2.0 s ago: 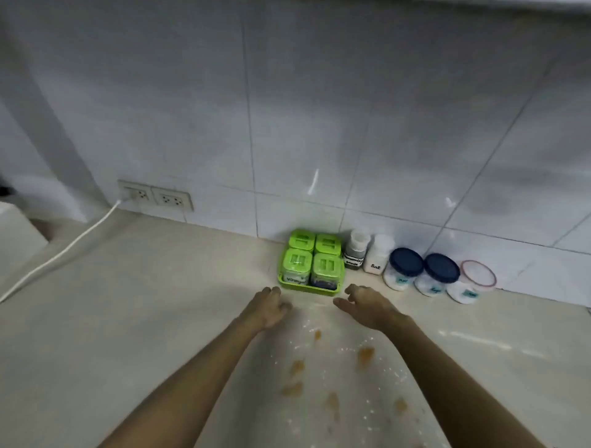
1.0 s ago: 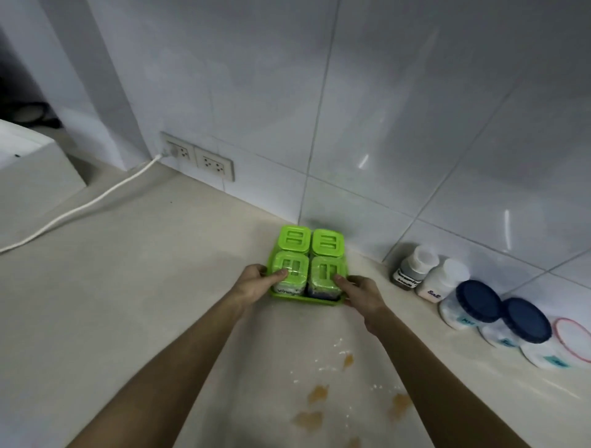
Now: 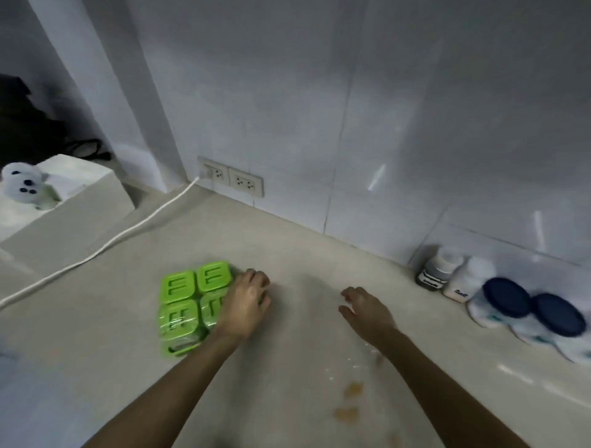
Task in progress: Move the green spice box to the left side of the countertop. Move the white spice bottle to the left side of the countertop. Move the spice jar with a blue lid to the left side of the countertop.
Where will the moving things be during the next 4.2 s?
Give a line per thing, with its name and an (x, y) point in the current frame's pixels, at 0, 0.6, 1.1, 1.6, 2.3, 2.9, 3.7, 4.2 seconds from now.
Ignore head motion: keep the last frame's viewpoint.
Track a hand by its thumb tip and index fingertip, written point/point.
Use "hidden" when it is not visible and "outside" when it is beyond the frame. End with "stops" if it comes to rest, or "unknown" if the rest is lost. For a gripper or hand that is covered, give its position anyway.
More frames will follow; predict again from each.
dark spice bottle with black label: (439, 269) (439, 269) (432, 274) (310, 272) (255, 266) (251, 260) stops
white salt bottle: (468, 280) (468, 280) (457, 278) (344, 269) (276, 264) (280, 259) stops
spice jar with blue lid: (499, 303) (499, 303) (499, 303) (499, 303) (499, 303) (499, 303) (499, 308) (404, 299)
spice jar with blue lid: (549, 320) (549, 320) (549, 320) (549, 320) (549, 320) (549, 320) (541, 316) (466, 308)
left hand: (267, 296)/(265, 293) (450, 274)/(455, 250) (436, 270)/(439, 249) (318, 269)/(316, 248) (260, 262)/(253, 242) (390, 284)/(384, 269) (527, 319)/(519, 289) (431, 309)/(419, 272)
right hand: (342, 304)/(344, 294) (497, 289)/(505, 263) (460, 277)/(472, 258) (347, 266)/(353, 244) (280, 261)/(278, 235) (465, 323)/(465, 301) (544, 327)/(561, 301) (466, 321)/(477, 288)

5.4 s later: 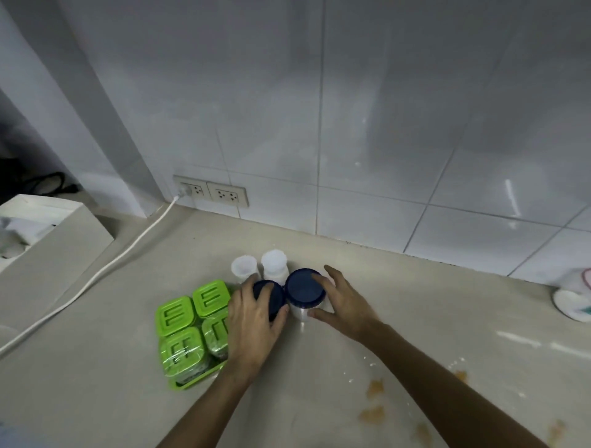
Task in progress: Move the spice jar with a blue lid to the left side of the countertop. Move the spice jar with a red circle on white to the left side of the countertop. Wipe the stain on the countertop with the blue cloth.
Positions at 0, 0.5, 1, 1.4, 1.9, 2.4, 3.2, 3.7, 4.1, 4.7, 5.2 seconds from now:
white spice jar with red-rimmed lid: (575, 296) (575, 296) (572, 294) (566, 295) (456, 307) (301, 340) (295, 335) stops
left hand: (284, 310)/(273, 290) (450, 370)/(450, 360) (530, 361)/(521, 351) (516, 363)/(505, 343) (392, 366)/(388, 355) (280, 422)/(272, 406) outside outside outside outside outside/(318, 423)
right hand: (310, 312)/(316, 275) (513, 357)/(519, 348) (586, 312)/outside (574, 304)/outside (459, 329)/(474, 295) (293, 370)/(307, 330) outside outside outside outside outside

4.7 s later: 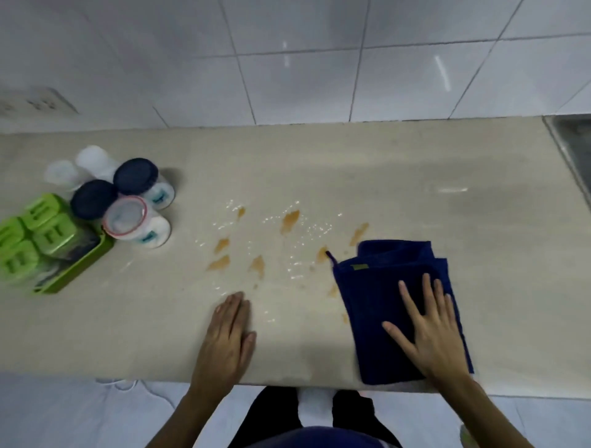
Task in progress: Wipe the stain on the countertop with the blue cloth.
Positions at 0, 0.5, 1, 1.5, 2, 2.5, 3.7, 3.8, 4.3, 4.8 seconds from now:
blue cloth: (400, 309) (318, 296) (310, 289) (317, 268) (226, 285) (225, 270) (316, 227) (290, 234) (348, 241) (380, 255)
left hand: (252, 328)/(245, 300) (188, 312)/(170, 281) (185, 309)/(166, 278) (184, 308)/(162, 277) (172, 305)/(160, 278) (179, 309)/(158, 278) (188, 287)/(180, 262) (187, 287)/(179, 263) stops
right hand: (384, 320)/(401, 284) (271, 315)/(292, 274) (255, 307)/(277, 268) (281, 283)/(300, 247) (194, 308)/(199, 267) (192, 291)/(188, 261) (283, 230)/(296, 206) (249, 249)/(258, 225) (321, 241)/(339, 219) (361, 259)/(370, 240)

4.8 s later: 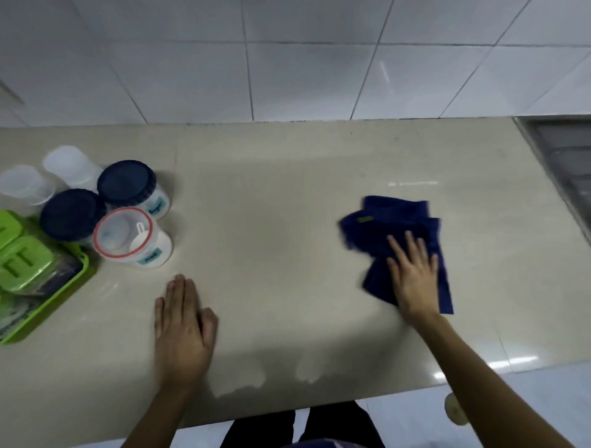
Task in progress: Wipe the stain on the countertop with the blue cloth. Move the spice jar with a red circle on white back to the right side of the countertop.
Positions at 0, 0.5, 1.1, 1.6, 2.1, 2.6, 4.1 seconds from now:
white spice jar with red-rimmed lid: (132, 238) (132, 238) (132, 238) (132, 238) (132, 238) (132, 238) (256, 222)
blue cloth: (400, 252) (290, 279) (312, 279) (303, 282) (368, 290) (351, 300) (354, 273)
left hand: (203, 311)/(187, 286) (203, 310)/(187, 283) (203, 311)/(186, 284) (202, 312)/(186, 286) (262, 329)/(245, 297) (366, 337)/(350, 303) (210, 285)/(212, 261)
right hand: (390, 258)/(393, 238) (278, 299)/(274, 274) (297, 296)/(297, 272) (281, 306)/(282, 279) (353, 305)/(351, 283) (380, 325)/(381, 292) (233, 244)/(254, 202)

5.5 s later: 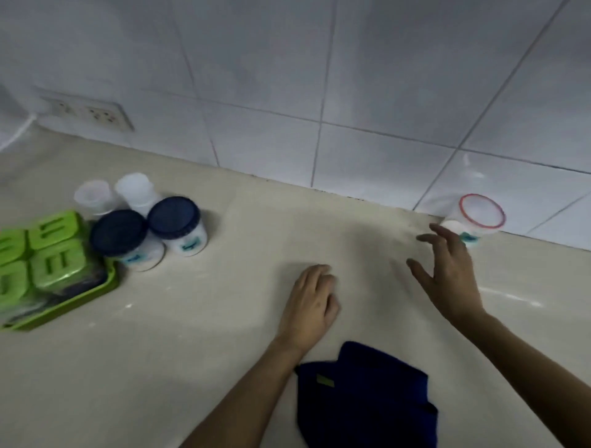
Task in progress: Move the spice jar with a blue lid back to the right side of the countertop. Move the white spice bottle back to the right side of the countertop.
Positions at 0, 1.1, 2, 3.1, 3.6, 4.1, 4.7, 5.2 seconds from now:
dark spice bottle with black label: (97, 199) (97, 199) (97, 199) (97, 199) (119, 208) (267, 203) (335, 184) (330, 183)
white salt bottle: (139, 192) (139, 192) (139, 192) (139, 192) (160, 204) (320, 201) (359, 189) (359, 193)
spice jar with blue lid: (127, 240) (182, 252) (392, 205) stops
spice jar with blue lid: (178, 225) (270, 231) (422, 215) (438, 214) stops
left hand: (330, 296)/(332, 284) (201, 268)/(182, 238) (407, 215)/(391, 190) (148, 210)/(148, 203) (123, 207)/(123, 182) (273, 199)/(276, 176) (335, 175)/(342, 157) (279, 239)/(283, 222)
right hand: (410, 263)/(423, 239) (259, 252)/(278, 206) (423, 222)/(441, 194) (212, 230)/(215, 214) (151, 199)/(147, 170) (318, 196)/(319, 168) (361, 182)/(365, 157) (352, 228)/(346, 205)

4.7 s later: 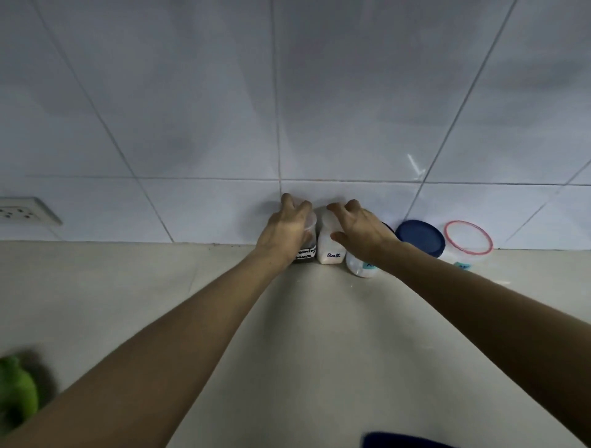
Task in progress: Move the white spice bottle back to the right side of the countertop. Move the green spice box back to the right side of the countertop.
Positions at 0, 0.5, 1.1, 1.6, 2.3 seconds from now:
green spice box with four lidded compartments: (17, 393) (17, 393) (19, 410) (105, 375) (247, 281)
left hand: (305, 232)/(307, 211) (258, 325)/(258, 301) outside outside (192, 308)/(185, 296)
right hand: (334, 234)/(332, 206) (338, 290)/(326, 266) outside/(17, 415) (83, 407)/(104, 408) (256, 295)/(269, 315)

